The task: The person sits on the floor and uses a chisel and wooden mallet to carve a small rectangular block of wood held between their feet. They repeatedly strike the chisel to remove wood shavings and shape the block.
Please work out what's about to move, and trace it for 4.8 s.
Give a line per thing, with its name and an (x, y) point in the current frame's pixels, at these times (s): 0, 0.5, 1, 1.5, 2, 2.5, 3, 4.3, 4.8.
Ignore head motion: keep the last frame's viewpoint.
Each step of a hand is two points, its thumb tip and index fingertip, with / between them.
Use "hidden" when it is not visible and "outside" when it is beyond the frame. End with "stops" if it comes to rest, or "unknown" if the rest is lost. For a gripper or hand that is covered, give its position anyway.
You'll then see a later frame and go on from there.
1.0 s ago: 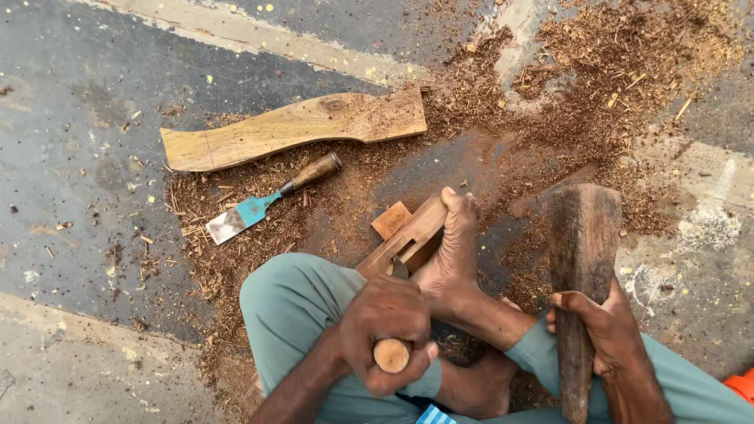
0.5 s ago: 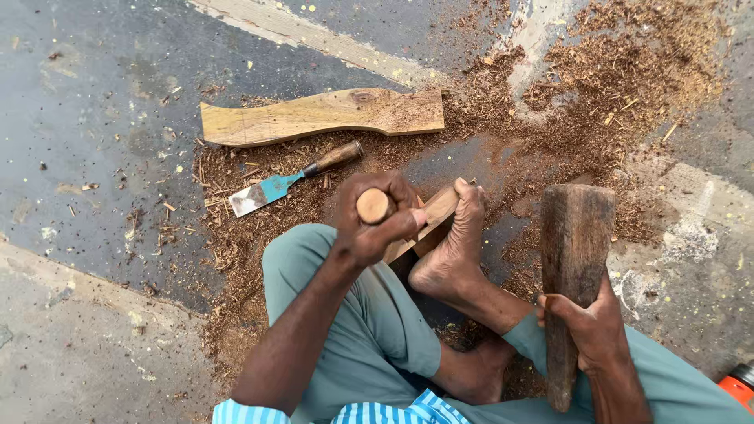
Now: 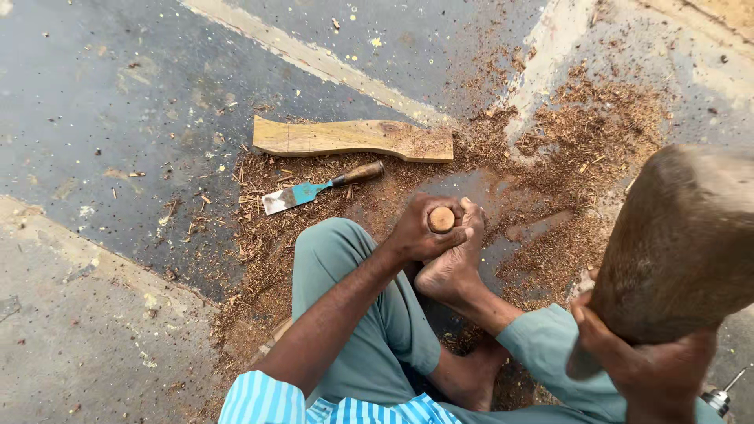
dark wooden mallet: (666, 253) (556, 222) (536, 299) (533, 312) stops
narrow chisel with brown wooden handle: (439, 221) (441, 220) (445, 231) (453, 252) (553, 267) (569, 296) (555, 292) (557, 302) (555, 304)
curved wooden piece with mortise slot: (429, 231) (429, 231) (429, 231) (429, 231) (429, 231) (348, 236) (366, 181) (376, 249) (398, 264)
left hand: (470, 241)/(451, 233) (466, 233)/(453, 224) (521, 192)/(514, 198) (417, 289)/(429, 294) (279, 188)/(276, 173) (373, 259)/(356, 213) (375, 196)/(355, 176) (372, 267)/(360, 243) (390, 278)/(377, 265)
right hand: (556, 299)/(592, 267) (522, 263)/(550, 221) (524, 297)/(534, 279) (522, 295)/(564, 273) (535, 284)/(532, 282) (556, 306)/(551, 301) (541, 306)/(536, 295) (540, 314)/(537, 306) (543, 316)/(541, 307)

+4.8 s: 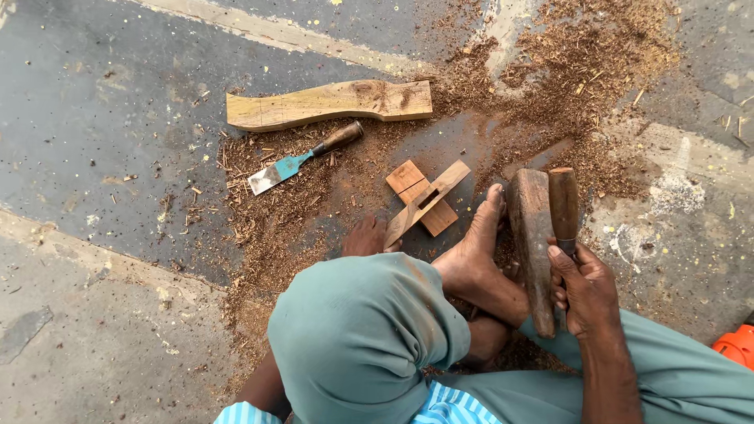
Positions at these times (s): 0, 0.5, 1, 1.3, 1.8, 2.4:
dark wooden mallet: (534, 245) (534, 245) (534, 245) (534, 245) (532, 242) (533, 262)
narrow chisel with brown wooden handle: (565, 238) (602, 229) (584, 216) (573, 219) hidden hidden
curved wooden piece with mortise slot: (398, 226) (394, 209) (410, 214) stops
left hand: (393, 242)/(379, 232) (370, 256)/(363, 247) (293, 260)/(290, 253) (310, 350)/(297, 299) (317, 328)/(314, 302) (313, 314)/(305, 303)
right hand: (553, 253)/(551, 244) (586, 238)/(584, 236) (569, 225)/(573, 227) (571, 220)/(585, 218) (523, 244)/(539, 217) (529, 267)/(543, 239)

